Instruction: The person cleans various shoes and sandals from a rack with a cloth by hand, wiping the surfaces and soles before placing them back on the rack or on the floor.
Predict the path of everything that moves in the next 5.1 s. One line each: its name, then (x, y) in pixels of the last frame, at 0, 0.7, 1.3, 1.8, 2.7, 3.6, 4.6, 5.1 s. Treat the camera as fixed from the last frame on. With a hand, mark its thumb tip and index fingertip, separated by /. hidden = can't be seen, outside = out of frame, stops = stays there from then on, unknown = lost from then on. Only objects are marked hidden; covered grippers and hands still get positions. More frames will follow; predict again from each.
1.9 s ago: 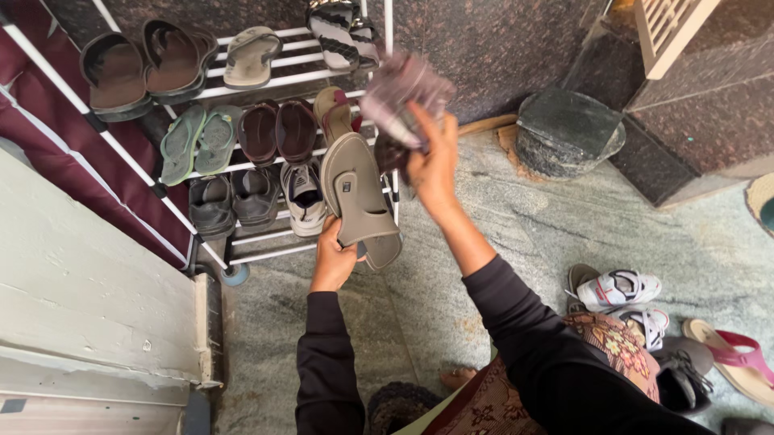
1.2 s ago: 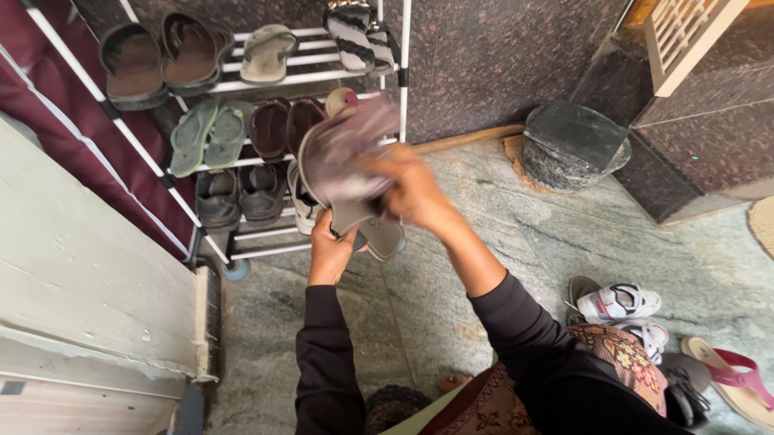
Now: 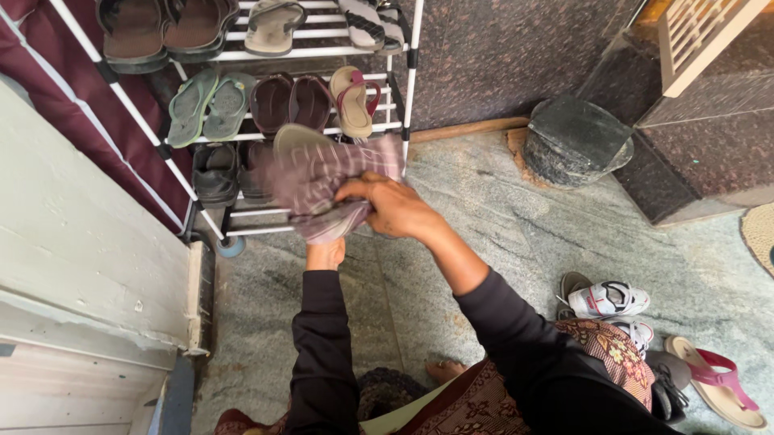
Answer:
olive-grey thong sandal: (308, 157) (268, 158) (265, 155) (284, 79) outside hidden hidden hidden
purple plaid cloth: (327, 181) (349, 168) (365, 248) (364, 224) outside (370, 175) (410, 195) (515, 257)
left hand: (337, 184)/(329, 170) (293, 185)/(271, 183) (270, 190)/(256, 167) (331, 162)/(267, 129) (355, 164)/(329, 134) (379, 169)/(339, 151) (398, 181)/(392, 175) (501, 245)/(505, 246)
right hand: (367, 208)/(340, 184) (360, 216)/(324, 186) (360, 211)/(361, 201) (361, 165)/(363, 165) outside (373, 149)/(363, 180) (461, 186)/(456, 185) (511, 258)/(528, 239)

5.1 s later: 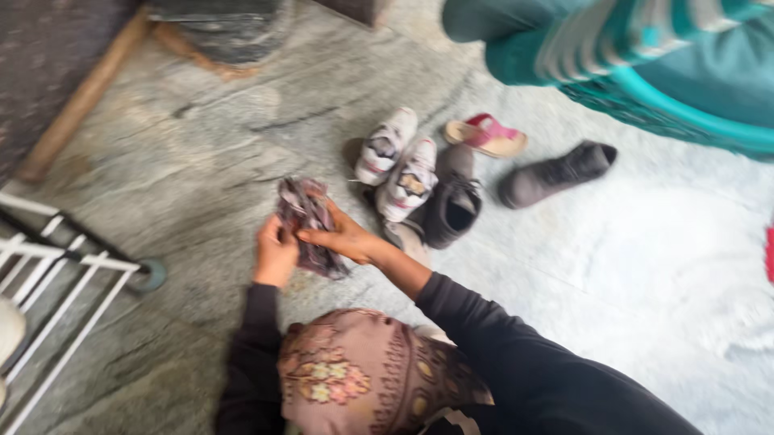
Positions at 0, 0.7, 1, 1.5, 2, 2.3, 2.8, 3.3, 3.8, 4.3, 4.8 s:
purple plaid cloth: (311, 224) (446, 167) (439, 193) (434, 190) (401, 210) (406, 214) (436, 233) (317, 210) (319, 147) (332, 147) (302, 216)
dark lace-up boot: (452, 199) (452, 199) (452, 199) (452, 199) (452, 199) (452, 199) (417, 234) (297, 243) (247, 242) (256, 239) (233, 257)
pair of white and red sneakers: (397, 163) (397, 163) (397, 163) (397, 163) (397, 163) (397, 163) (397, 163) (397, 163) (339, 148) (344, 152) (321, 221)
beige flip-flop with grey straps: (405, 238) (405, 238) (405, 238) (406, 222) (372, 219) (360, 221) (349, 248) (209, 191) stops
left hand: (290, 221)/(294, 218) (424, 179)/(421, 164) (395, 224)/(390, 207) (416, 203)/(411, 181) (398, 219)/(394, 196) (382, 204)/(379, 201) (375, 236)/(375, 248) (315, 266)/(321, 275) (303, 266)/(308, 274) (289, 267)/(292, 277) (292, 275)/(289, 289)
right hand: (304, 239)/(305, 194) (438, 182)/(454, 157) (426, 212)/(451, 190) (410, 210)/(445, 185) (385, 233)/(411, 198) (399, 227)/(417, 196) (427, 237)/(438, 218) (326, 218)/(327, 203) (311, 144)/(333, 107) (335, 144)/(339, 138) (303, 213)/(309, 196)

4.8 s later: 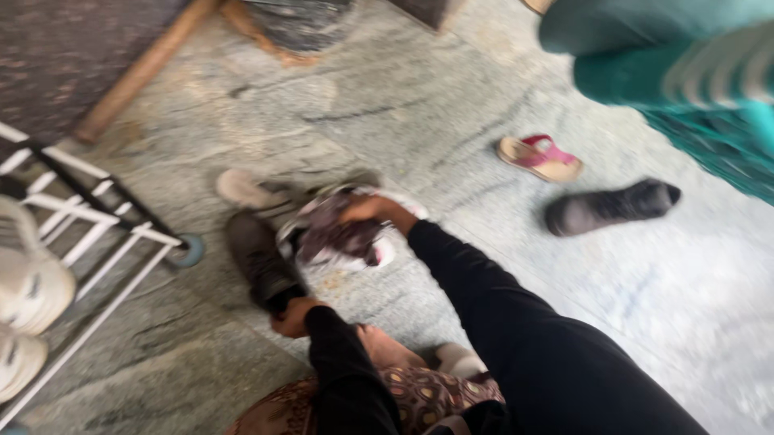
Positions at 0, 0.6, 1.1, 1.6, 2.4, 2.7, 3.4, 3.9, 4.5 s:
purple plaid cloth: (335, 226) (461, 183) (592, 234) (594, 230) (443, 175) (504, 174) (525, 201) (525, 209) (472, 258)
dark lace-up boot: (264, 263) (241, 267) (250, 298) stops
dark lace-up boot: (611, 207) (611, 207) (611, 207) (596, 207) (445, 219) (446, 213) (445, 256) (439, 268) (428, 264)
pair of white and red sneakers: (357, 236) (337, 267) stops
beige sandal with pink strap: (539, 158) (539, 158) (539, 158) (539, 158) (539, 158) (539, 158) (562, 177) (563, 178) (475, 233)
left hand: (317, 286)/(311, 298) (333, 301)/(299, 289) (403, 227)/(399, 218) (436, 253)/(440, 243) (427, 257)/(410, 215) (428, 261)/(424, 224) (443, 254)/(447, 219) (444, 249)/(411, 231) (443, 221)/(421, 211)
right hand: (337, 224)/(344, 205) (462, 183)/(462, 169) (614, 206)/(622, 204) (604, 193)/(612, 191) (470, 167)/(474, 163) (502, 162)/(511, 150) (509, 175)/(508, 145) (521, 203)/(521, 181) (464, 236)/(464, 209)

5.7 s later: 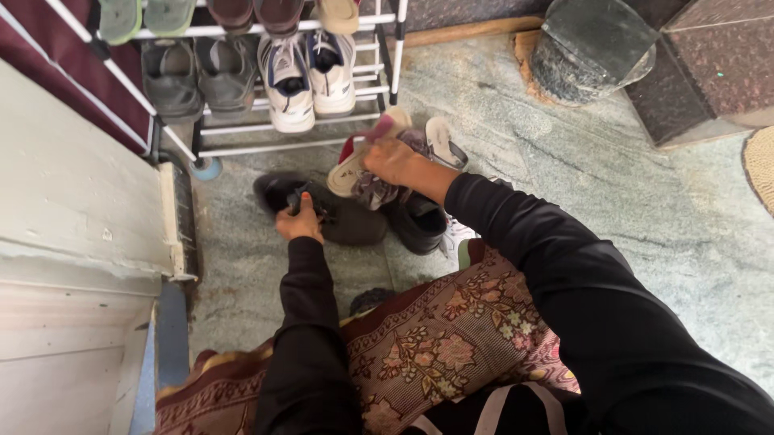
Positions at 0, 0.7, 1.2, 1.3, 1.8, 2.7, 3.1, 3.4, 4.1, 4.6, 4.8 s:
purple plaid cloth: (385, 181) (378, 172) (393, 106) (402, 92) (384, 93) (406, 163) (462, 74) (429, 107) (509, 72) (545, 23) (532, 15)
dark lace-up boot: (321, 210) (314, 236) (316, 238) (312, 237) (345, 185) (389, 107) (425, 164) (406, 170) (432, 107) (441, 95) (439, 106)
beige sandal with pink strap: (366, 151) (371, 189) stops
left hand: (306, 193)/(299, 204) (337, 238)/(303, 245) (320, 221)/(303, 221) (308, 208)/(290, 212) (323, 133)/(303, 151) (360, 100)/(349, 133) (416, 126)/(385, 152) (405, 113)/(378, 141) (447, 135)/(405, 163) (392, 107)/(377, 145) (379, 108)/(375, 155)
right hand: (379, 167)/(374, 166) (398, 160)/(380, 136) (404, 93)/(405, 79) (410, 74)/(411, 66) (394, 90)/(397, 54) (400, 197)/(392, 155) (462, 79)/(474, 47) (423, 137)/(443, 93) (500, 56)/(496, 56) (514, 49)/outside (505, 50)/outside

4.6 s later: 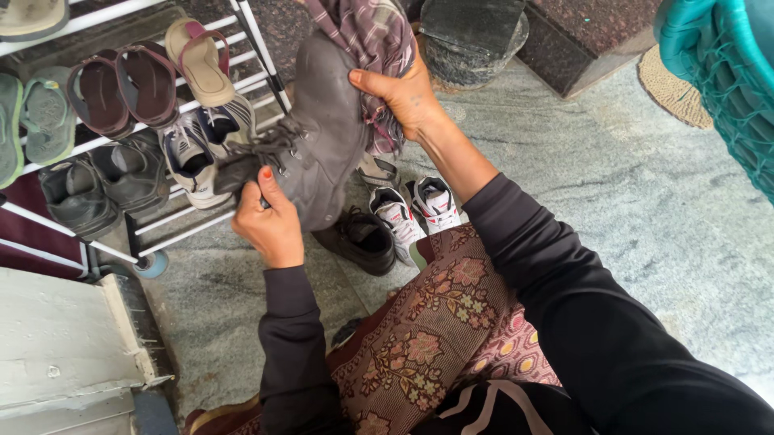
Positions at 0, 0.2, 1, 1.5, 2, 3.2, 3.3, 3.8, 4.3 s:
purple plaid cloth: (373, 48) (356, 46) (330, 69) (352, 107) (328, 138) (305, 130) (303, 130) (342, 172) (264, 159)
dark lace-up boot: (308, 139) (311, 148) (283, 159) (299, 170) (293, 183) (259, 174) (257, 173) (298, 179) (304, 210)
left hand: (266, 166)/(270, 202) (258, 169)/(274, 211) (282, 167)/(280, 164) (309, 187)/(309, 173) (294, 175)/(287, 170) (248, 159)/(264, 155) (237, 164)/(265, 156) (326, 183)/(317, 174) (303, 195)/(292, 175)
right hand: (355, 79)/(374, 23) (346, 83)/(366, 21) (323, 116)/(330, 88) (357, 116)/(352, 89) (338, 151)/(320, 121) (325, 190)/(312, 162) (328, 193)/(309, 168) (338, 174)/(313, 149) (320, 196)/(274, 178)

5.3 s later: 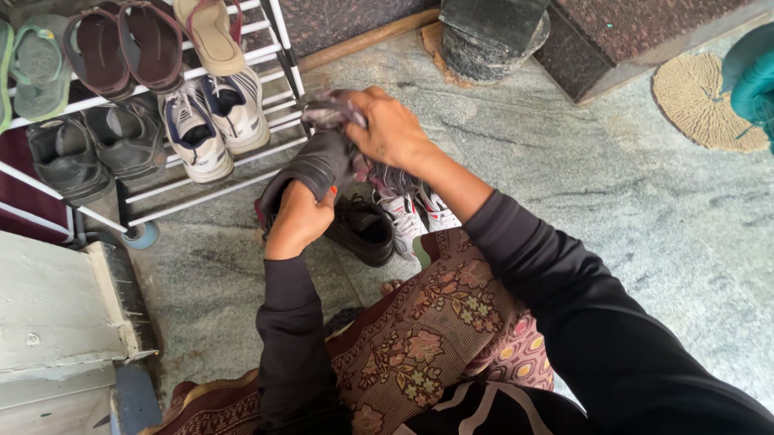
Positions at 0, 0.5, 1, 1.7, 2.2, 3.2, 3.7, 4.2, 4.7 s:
purple plaid cloth: (345, 127) (283, 133) (361, 194) (349, 171) (380, 200) (362, 207) (372, 204) (384, 220) (376, 228)
dark lace-up boot: (314, 175) (317, 204) (281, 161) (316, 219) (321, 201) (298, 212) (314, 212) (319, 224) (332, 168)
left hand: (333, 189)/(329, 177) (305, 169)/(288, 148) (211, 156)/(244, 132) (316, 173)/(305, 205) (304, 155)/(292, 178) (235, 155)/(266, 182) (261, 156)/(287, 182) (291, 167)/(299, 181) (341, 151)/(322, 161)
right hand: (350, 136)/(340, 109) (318, 174)/(285, 145) (355, 190)/(340, 155) (349, 163)/(336, 138) (331, 159)/(331, 166) (336, 173)/(333, 151) (332, 177)/(323, 114) (347, 217)/(315, 156) (340, 202)/(342, 162)

